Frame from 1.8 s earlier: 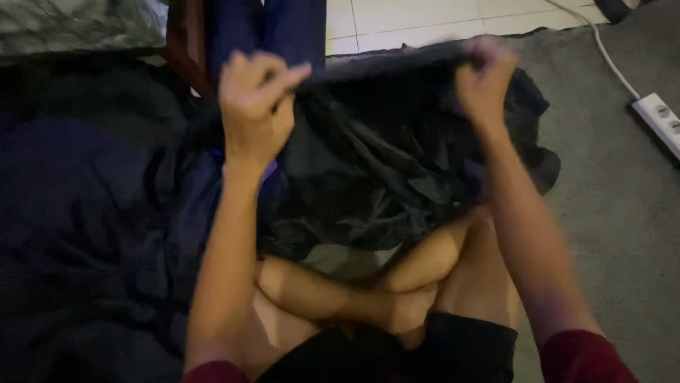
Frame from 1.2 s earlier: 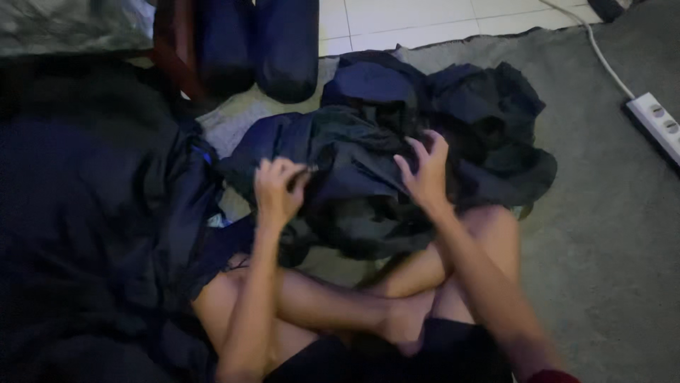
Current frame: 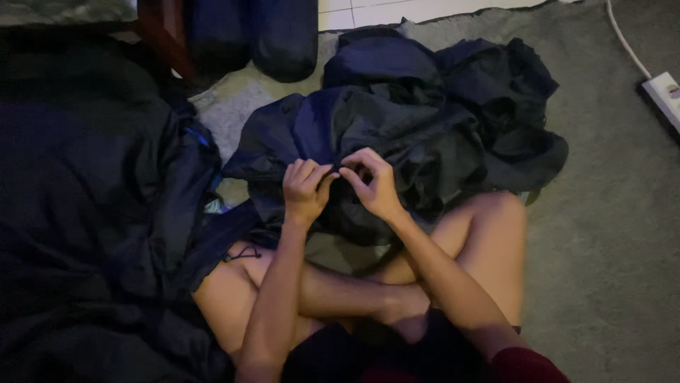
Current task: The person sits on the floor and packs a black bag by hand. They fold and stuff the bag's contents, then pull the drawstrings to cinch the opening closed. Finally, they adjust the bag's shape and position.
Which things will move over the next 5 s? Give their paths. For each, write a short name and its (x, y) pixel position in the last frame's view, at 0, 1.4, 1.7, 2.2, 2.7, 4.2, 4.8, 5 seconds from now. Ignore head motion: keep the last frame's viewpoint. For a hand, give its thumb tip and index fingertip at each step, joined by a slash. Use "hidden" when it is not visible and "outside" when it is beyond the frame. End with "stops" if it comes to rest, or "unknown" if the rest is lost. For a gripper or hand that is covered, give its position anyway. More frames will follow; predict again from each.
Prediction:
left hand: (340, 172)/(331, 169) (338, 165)/(339, 162) (329, 163)/(331, 162) (341, 167)/(346, 167) (347, 167)/(351, 164) (353, 161)/(354, 156) (328, 166)/(334, 160) (312, 157)/(312, 151)
right hand: (340, 167)/(342, 163) (345, 166)/(345, 161) (374, 146)/(372, 148) (355, 170)/(353, 169) (363, 162)/(359, 160) (362, 183)/(348, 141) outside (457, 29)/(484, 27)

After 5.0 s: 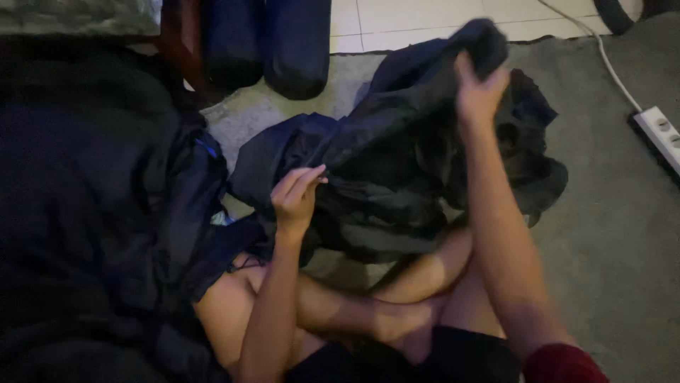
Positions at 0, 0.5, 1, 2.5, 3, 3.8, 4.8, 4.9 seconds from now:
black fabric bag: (397, 147) (397, 152) (395, 153) (395, 152) (393, 152) (405, 160) (397, 154) (398, 155)
left hand: (323, 173)/(323, 167) (321, 170)/(321, 167) (311, 166)/(316, 165) (316, 174)/(313, 175) (331, 170)/(334, 171) (354, 198)/(354, 198) (348, 201)/(346, 203) (348, 202)/(346, 202)
right hand: (464, 58)/(488, 58) (374, 225)/(372, 215) (413, 189)/(401, 174) (349, 181)/(326, 146) (389, 170)/(369, 138) (363, 198)/(363, 200) (377, 192)/(378, 193) (375, 194)/(375, 196)

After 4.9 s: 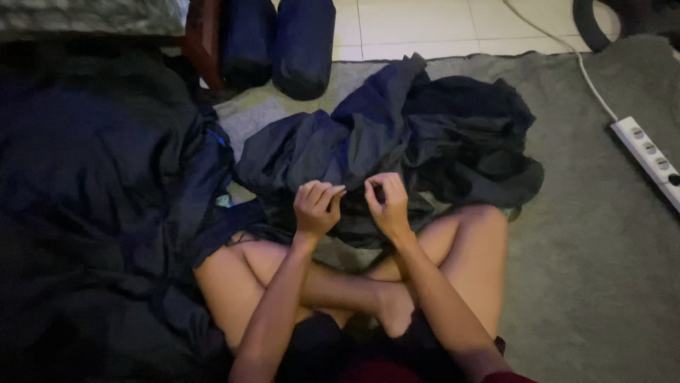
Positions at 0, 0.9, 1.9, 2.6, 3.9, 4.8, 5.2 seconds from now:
left hand: (343, 188)/(342, 188) (353, 187)/(357, 181) (343, 174)/(346, 172) (362, 171)/(365, 154) (364, 165)/(362, 156) (343, 178)/(356, 166) (356, 173)/(369, 157)
right hand: (368, 182)/(368, 183) (361, 182)/(358, 183) (376, 165)/(371, 159) (374, 163)/(371, 155) (378, 155)/(379, 157) (387, 155)/(388, 158) (377, 162)/(378, 164)

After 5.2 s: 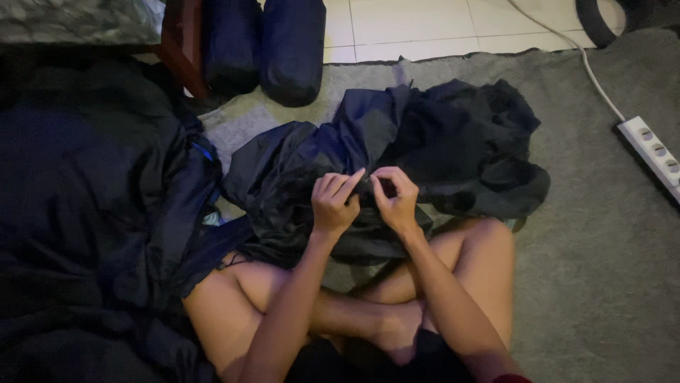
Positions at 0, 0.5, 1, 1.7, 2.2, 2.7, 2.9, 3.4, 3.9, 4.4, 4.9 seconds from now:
left hand: (351, 188)/(364, 171) (371, 189)/(371, 171) (346, 175)/(350, 176) (351, 186)/(352, 182) (320, 176)/(317, 170) (288, 165)/(295, 168) (281, 162)/(289, 167) (325, 180)/(318, 180) (310, 170)/(311, 170) (338, 205)/(319, 184) (347, 202)/(337, 191)
right hand: (373, 176)/(374, 178) (378, 173)/(379, 175) (374, 173)/(376, 177) (423, 61)/(436, 54) (435, 150)/(441, 144) (415, 183)/(410, 164) (481, 112)/(468, 117) (361, 191)/(364, 190) (367, 180)/(373, 189) (337, 200)/(345, 189) (348, 186)/(346, 188)

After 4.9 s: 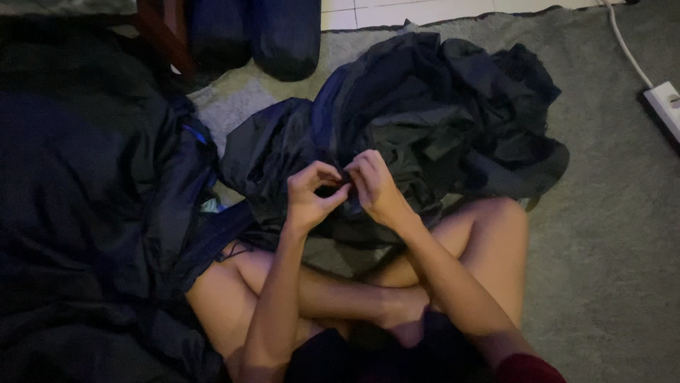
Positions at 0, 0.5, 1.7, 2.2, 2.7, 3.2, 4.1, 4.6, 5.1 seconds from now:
black fabric bag: (393, 138) (394, 139) (397, 139) (394, 142) (393, 144) (398, 123) (400, 137) stops
left hand: (350, 186)/(339, 176) (302, 176)/(310, 171) (333, 169)/(348, 165) (263, 153)/(269, 147) (319, 188)/(328, 170) (314, 170)/(311, 143) (327, 163)/(319, 161) (330, 168)/(317, 158) (330, 172)/(317, 161)
right hand: (351, 170)/(349, 171) (370, 157)/(370, 166) (380, 151)/(383, 158) (392, 183)/(399, 181) (375, 66)/(392, 66) outside (426, 180)/(421, 164) (468, 130)/(464, 127) (461, 151)/(453, 111)

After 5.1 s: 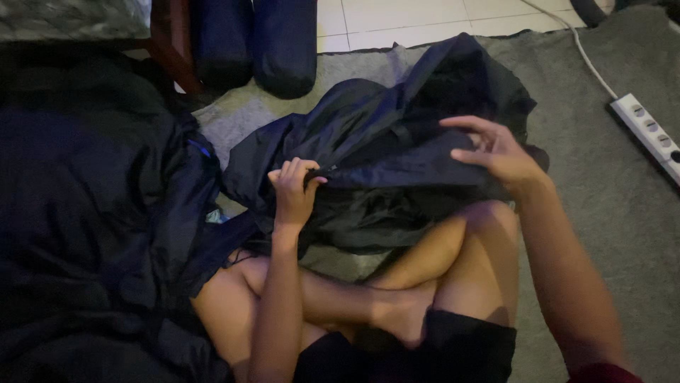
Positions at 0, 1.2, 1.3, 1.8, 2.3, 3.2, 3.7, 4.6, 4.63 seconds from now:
left hand: (331, 180)/(317, 171) (334, 179)/(322, 169) (335, 183)/(324, 174) (339, 182)/(328, 172) (343, 182)/(334, 179) (343, 183)/(339, 179) (343, 186)/(345, 182) (362, 187)/(353, 177) (361, 187)/(353, 178)
right hand: (452, 158)/(442, 122) (402, 157)/(397, 149) (409, 179)/(407, 169) (389, 125)/(389, 108) (345, 180)/(349, 173) (357, 166)/(363, 173) (368, 166)/(374, 170) (357, 176)/(359, 173) (358, 175)/(360, 173)

